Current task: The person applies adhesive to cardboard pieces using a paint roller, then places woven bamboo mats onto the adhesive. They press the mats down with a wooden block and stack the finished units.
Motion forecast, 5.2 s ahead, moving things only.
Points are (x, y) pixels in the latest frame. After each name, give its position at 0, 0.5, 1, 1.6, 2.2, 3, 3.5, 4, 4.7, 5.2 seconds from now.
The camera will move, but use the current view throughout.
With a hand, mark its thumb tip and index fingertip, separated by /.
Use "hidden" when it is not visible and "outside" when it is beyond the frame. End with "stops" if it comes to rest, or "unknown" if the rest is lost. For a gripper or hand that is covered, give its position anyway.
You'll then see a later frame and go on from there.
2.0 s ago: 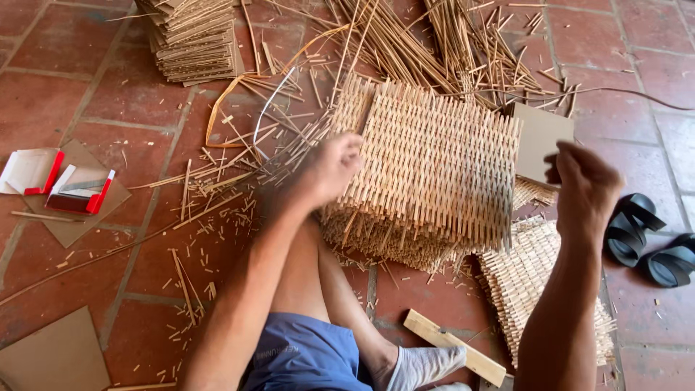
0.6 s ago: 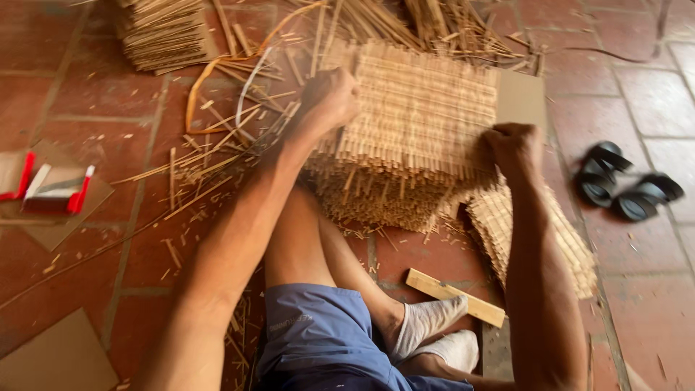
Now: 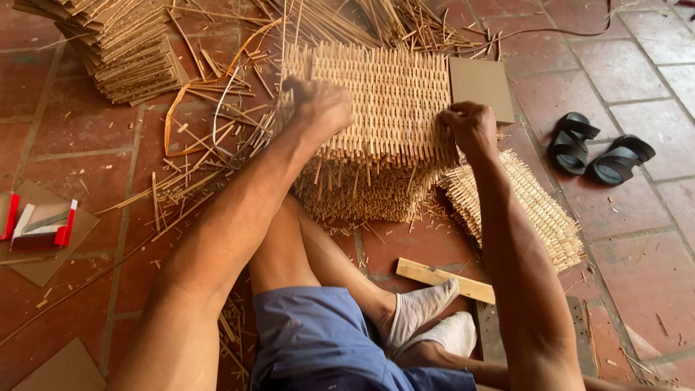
small woven bamboo mat: (521, 210) (521, 210) (521, 210) (521, 210) (500, 222) (580, 286) outside outside stops
long wooden block: (447, 281) (447, 281) (447, 281) (447, 281) (447, 281) (447, 281) (447, 281) (447, 281) (447, 281) (446, 309)
left hand: (341, 113)/(330, 121) (384, 109)/(375, 103) (621, 342)/(603, 327) (528, 255)/(515, 246) (503, 224)/(484, 184) (591, 275)/(593, 268) outside outside outside (442, 328)/(468, 311)
right hand: (442, 111)/(446, 109) (631, 255)/(621, 258) outside outside outside outside outside outside outside outside

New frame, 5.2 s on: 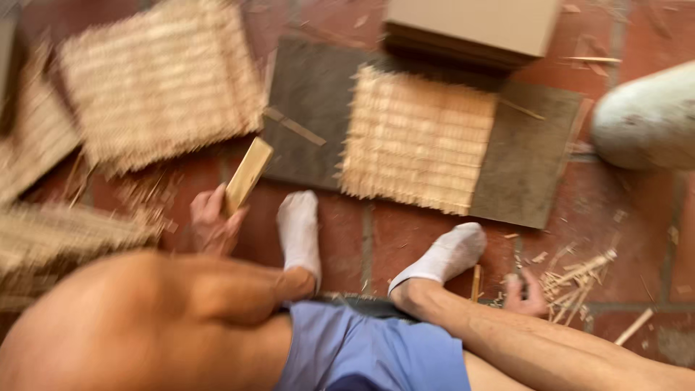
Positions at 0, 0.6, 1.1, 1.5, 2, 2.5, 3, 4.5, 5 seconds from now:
long wooden block: (241, 186) (411, 154) (418, 148) stops
flat bamboo stick tool: (476, 286) (491, 300) (504, 299) (597, 207) (520, 96) (529, 95) (509, 95) (471, 91) (452, 90)
left hand: (250, 206)/(228, 174) (410, 173)/(420, 139) (408, 174)/(418, 150) (402, 179)/(417, 156) (408, 169)/(413, 158) (412, 150)/(419, 143) (407, 139)/(413, 126) (422, 147)/(433, 127) (427, 155)/(434, 127)
right hand: (503, 270)/(519, 262) (465, 298)/(483, 292) (509, 289)/(520, 271) (563, 194)/(562, 183) (497, 88)/(491, 87) (506, 88)/(496, 87) (488, 92)/(480, 89) (463, 90)/(456, 88) (446, 88)/(438, 86)

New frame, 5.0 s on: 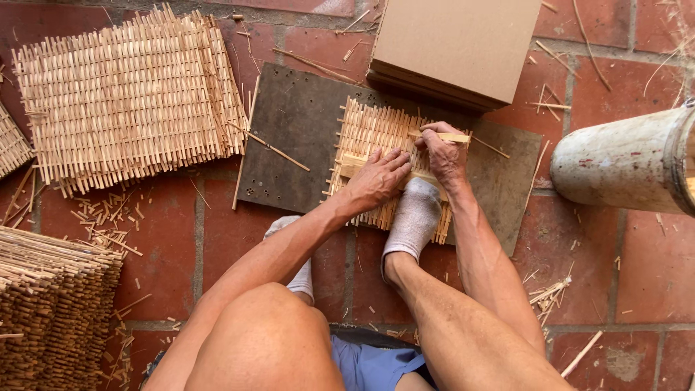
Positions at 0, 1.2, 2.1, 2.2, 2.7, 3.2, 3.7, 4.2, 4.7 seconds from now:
flat bamboo stick tool: (439, 136) (409, 121) (406, 114) (391, 113) (449, 125) (487, 131) (474, 142) (489, 147) (484, 141)
left hand: (406, 186)/(413, 159) (389, 182)/(397, 155) (384, 180)/(397, 154) (385, 180)/(398, 153) (396, 198)/(404, 162) (395, 189)/(408, 166) (398, 180)/(417, 166) (406, 179)/(414, 165) (406, 177)/(416, 167)
right hand: (426, 126)/(419, 123) (396, 112)/(390, 110) (391, 105)/(384, 101) (378, 106)/(373, 101) (438, 114)/(432, 114) (474, 118)/(467, 121) (460, 132)/(454, 135) (473, 138)/(469, 136) (471, 131)/(465, 133)

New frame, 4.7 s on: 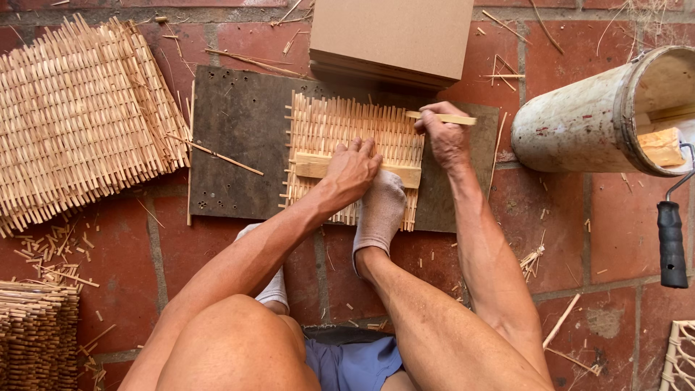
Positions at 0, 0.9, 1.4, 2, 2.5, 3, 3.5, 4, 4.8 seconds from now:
flat bamboo stick tool: (441, 117) (463, 116) (468, 137) (432, 287) (396, 249) (393, 247) (388, 239) (370, 245) (349, 241)
left hand: (370, 164)/(379, 152) (362, 171)/(380, 152) (348, 187)/(357, 164) (350, 183)/(361, 162) (343, 188)/(354, 166) (342, 187)/(354, 168) (345, 188)/(355, 167) (339, 184)/(356, 166) (327, 180)/(350, 169)
right hand: (427, 109)/(421, 111) (447, 104)/(441, 103) (453, 129)/(453, 121) (388, 162)/(392, 139) (387, 163)/(389, 151) (390, 243)/(391, 237) (385, 247)/(385, 243) (371, 251)/(372, 248) (352, 246)/(350, 242)

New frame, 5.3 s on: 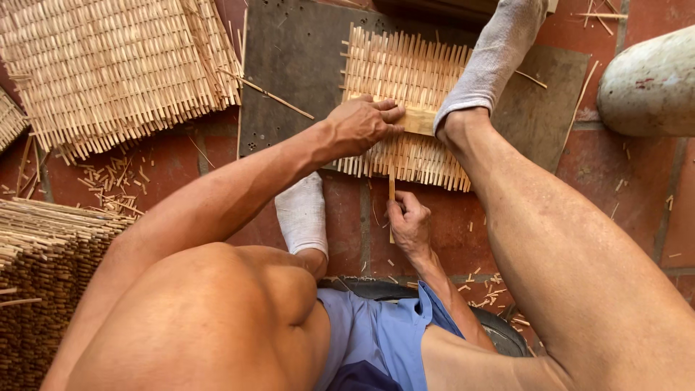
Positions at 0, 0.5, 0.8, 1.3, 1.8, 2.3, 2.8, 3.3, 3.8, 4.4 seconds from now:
flat bamboo stick tool: (392, 204) (369, 202) (364, 200) (394, 208) (400, 209) (423, 215) (418, 214) (446, 222) (447, 210) (464, 209)
left hand: (377, 120)/(411, 123) (369, 115)/(403, 124) (378, 119)/(408, 122) (382, 154)/(407, 120) (394, 163)/(401, 120) (401, 149)/(415, 126) (398, 154)/(413, 129) (405, 151)/(413, 128) (407, 145)/(416, 125) (424, 163)/(442, 143)
right hand: (391, 200)/(391, 196) (367, 200)/(367, 195) (364, 191)/(364, 189) (393, 205)/(391, 200) (397, 204)/(396, 202) (417, 209)/(415, 206) (414, 208)/(414, 207) (439, 217)/(439, 214) (440, 211)/(440, 213) (458, 213)/(461, 210)

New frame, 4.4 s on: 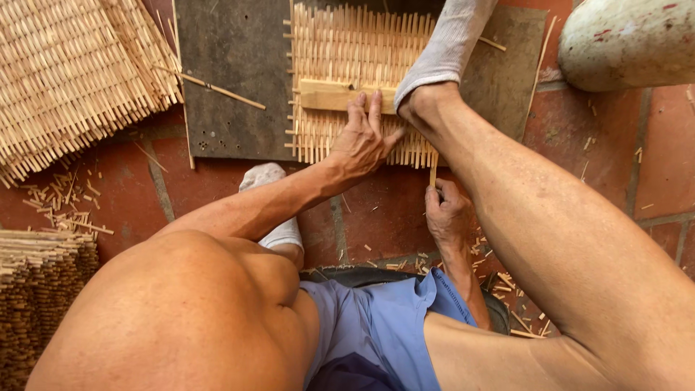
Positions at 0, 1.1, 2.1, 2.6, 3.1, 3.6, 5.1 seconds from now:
long wooden block: (370, 99) (378, 93) (210, 142) stops
flat bamboo stick tool: (432, 182) (468, 223) (468, 217) (468, 217) (468, 217) (468, 217) hidden
left hand: (392, 139)/(407, 116) (350, 102)/(348, 70) (299, 102)/(300, 82) (299, 82)/(290, 94) (270, 92)/(272, 83) (286, 82)/(283, 76) (319, 128)/(302, 81)
right hand: (431, 187)/(434, 183) (462, 219)/(477, 207) (675, 173)/(683, 165) (392, 111)/(387, 99) (388, 127)/(387, 103) (392, 129)/(387, 104) (318, 23)/(326, 38)

